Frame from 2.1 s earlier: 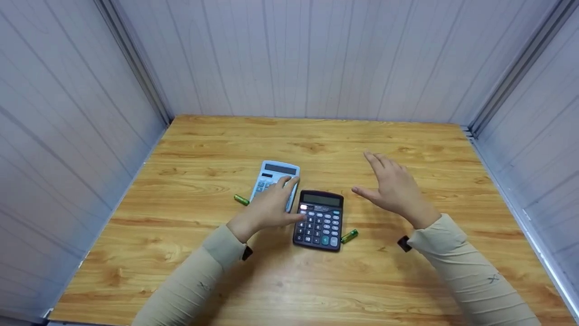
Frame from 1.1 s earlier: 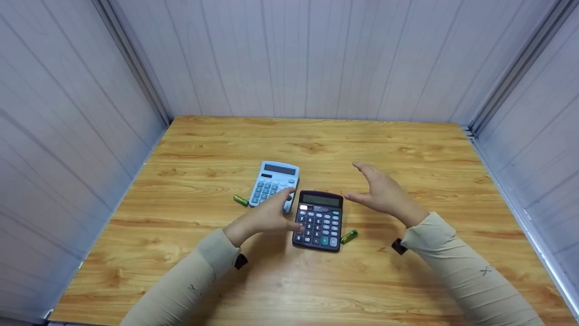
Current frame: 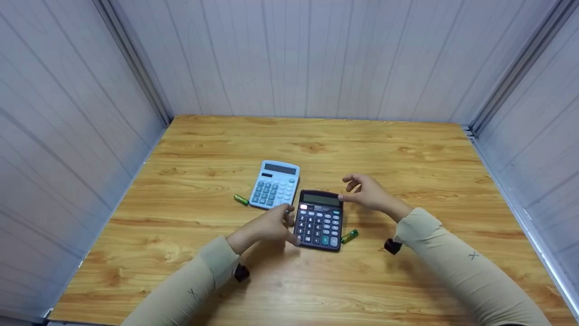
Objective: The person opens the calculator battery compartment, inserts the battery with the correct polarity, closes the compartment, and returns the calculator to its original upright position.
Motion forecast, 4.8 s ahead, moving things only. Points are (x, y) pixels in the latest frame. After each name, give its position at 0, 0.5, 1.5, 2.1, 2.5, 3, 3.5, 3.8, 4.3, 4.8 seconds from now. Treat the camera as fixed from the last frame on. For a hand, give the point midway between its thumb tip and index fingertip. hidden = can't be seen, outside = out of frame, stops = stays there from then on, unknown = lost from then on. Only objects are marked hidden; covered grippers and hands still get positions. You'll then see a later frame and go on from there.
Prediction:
black calculator: (318, 220) (318, 220) (319, 220) (320, 217) (321, 209) (323, 200) (325, 193) (325, 190) (329, 188) (330, 189)
left hand: (295, 225) (297, 229) (298, 233) (299, 228) (298, 219) (300, 209) (300, 199) (300, 194) (301, 188) (302, 186)
right hand: (337, 187) (334, 191) (327, 199) (329, 197) (332, 190) (336, 182) (339, 177) (342, 175) (347, 174) (350, 175)

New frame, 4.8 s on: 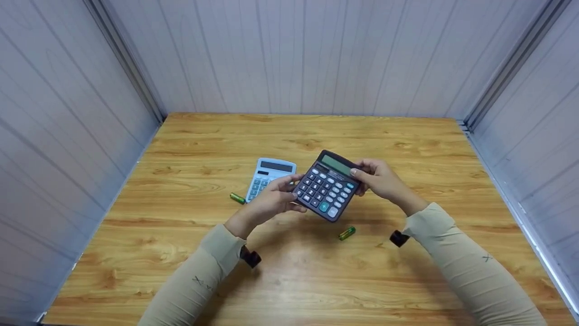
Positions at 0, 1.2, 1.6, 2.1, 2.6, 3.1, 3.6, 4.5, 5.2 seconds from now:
left hand: (299, 184) (313, 189) (315, 191) (317, 192) (316, 192) (316, 190) (314, 181) stops
right hand: (347, 172) (353, 171) (351, 175) (350, 178) (350, 178) (353, 157) (353, 153) (348, 164) (351, 163)

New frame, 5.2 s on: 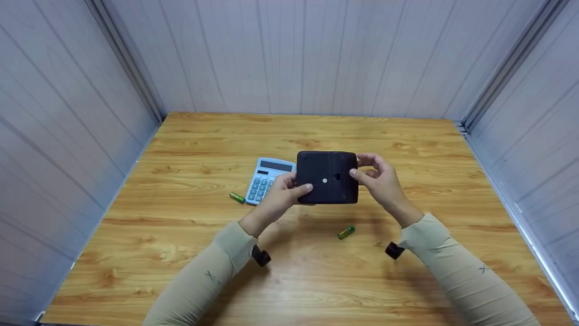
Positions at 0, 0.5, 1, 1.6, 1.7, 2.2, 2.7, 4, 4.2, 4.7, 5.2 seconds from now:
black battery cover: (343, 177) (344, 173) (345, 172) (346, 173) (346, 173) (345, 172) (347, 173) (347, 173) (349, 172) (359, 165) (368, 162)
right hand: (351, 163) (343, 168) (341, 167) (341, 169) (341, 169) (341, 170) (343, 170) (343, 172) (344, 169) (352, 162) (360, 157)

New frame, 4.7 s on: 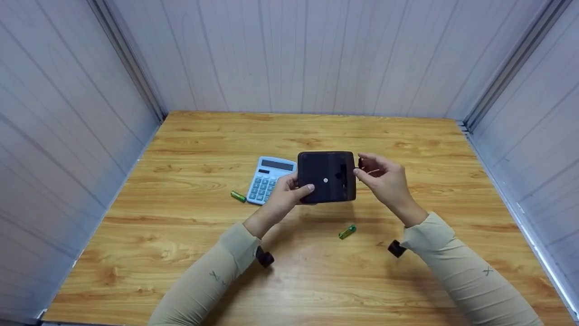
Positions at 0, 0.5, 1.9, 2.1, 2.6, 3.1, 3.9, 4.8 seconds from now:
black battery cover: (361, 165) (370, 161) (392, 164) (391, 166) (394, 171) (398, 176) (400, 182) (398, 184)
right hand: (353, 161) (362, 157) (383, 161) (384, 163) (388, 170) (391, 174) (393, 183) (393, 185)

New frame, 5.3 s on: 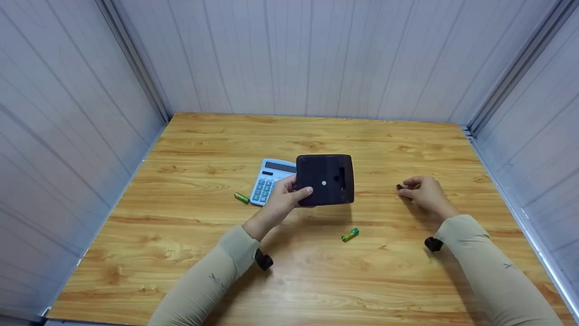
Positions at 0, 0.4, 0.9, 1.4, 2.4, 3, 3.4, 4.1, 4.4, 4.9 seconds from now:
right hand: (398, 186) (399, 183) (396, 183) (390, 185) (376, 195) (370, 203) (367, 208) (359, 218) (356, 222) (350, 227)

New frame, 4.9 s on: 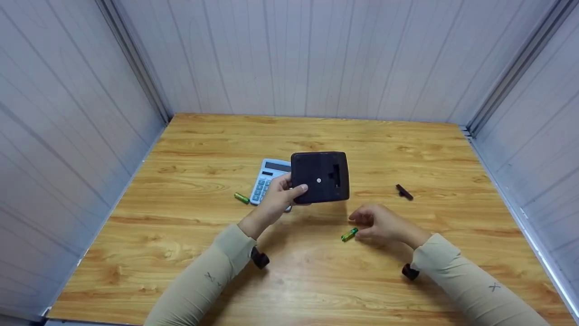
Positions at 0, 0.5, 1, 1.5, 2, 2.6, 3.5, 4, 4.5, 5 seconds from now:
green battery: (349, 235) (349, 235) (348, 234) (347, 235) (347, 228) (348, 220) (348, 212) (351, 202) (352, 196) (354, 190)
right hand: (349, 227) (344, 231) (344, 235) (344, 236) (345, 228) (346, 221) (347, 214) (349, 205) (350, 200) (351, 194)

